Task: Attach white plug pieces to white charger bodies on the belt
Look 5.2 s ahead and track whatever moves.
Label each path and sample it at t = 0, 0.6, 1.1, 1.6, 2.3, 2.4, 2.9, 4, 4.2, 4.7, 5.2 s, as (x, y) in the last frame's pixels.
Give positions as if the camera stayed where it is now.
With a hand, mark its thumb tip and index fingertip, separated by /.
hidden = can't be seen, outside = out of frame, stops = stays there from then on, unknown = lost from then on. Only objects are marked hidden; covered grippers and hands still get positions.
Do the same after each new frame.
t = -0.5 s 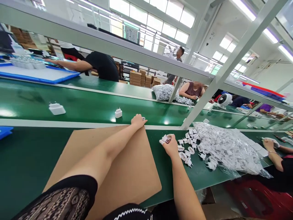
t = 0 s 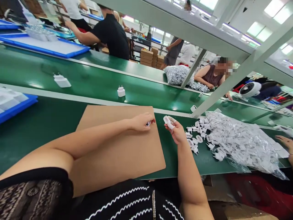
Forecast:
white charger body: (149, 123) (148, 125) (147, 126) (143, 125) (143, 125) (143, 125) (130, 94) (105, 87) stops
white two-pin plug piece: (169, 123) (149, 117) (141, 116) (131, 119) (139, 123) (138, 123) (126, 91) (104, 83) stops
white charger body: (194, 108) (194, 108) (194, 108) (194, 108) (194, 108) (194, 108) (194, 108) (156, 101) (148, 116) (143, 128) (141, 127)
white two-pin plug piece: hidden hidden hidden hidden hidden hidden hidden hidden (166, 121) (159, 124) (153, 126)
left hand: (148, 126)/(154, 123) (152, 131)/(150, 128) (152, 132)/(148, 130) (152, 132)/(149, 130) (152, 132)/(150, 130) (152, 132)/(150, 130) (141, 101)/(140, 98) (158, 106)/(161, 100) (151, 121)/(156, 114) (150, 134)/(150, 130) (149, 133)/(150, 127)
right hand: (167, 123)/(167, 117) (162, 124)/(162, 120) (158, 123)/(160, 120) (154, 127)/(150, 124) (155, 129)/(150, 125) (153, 128)/(150, 123) (184, 126)/(189, 123) unknown

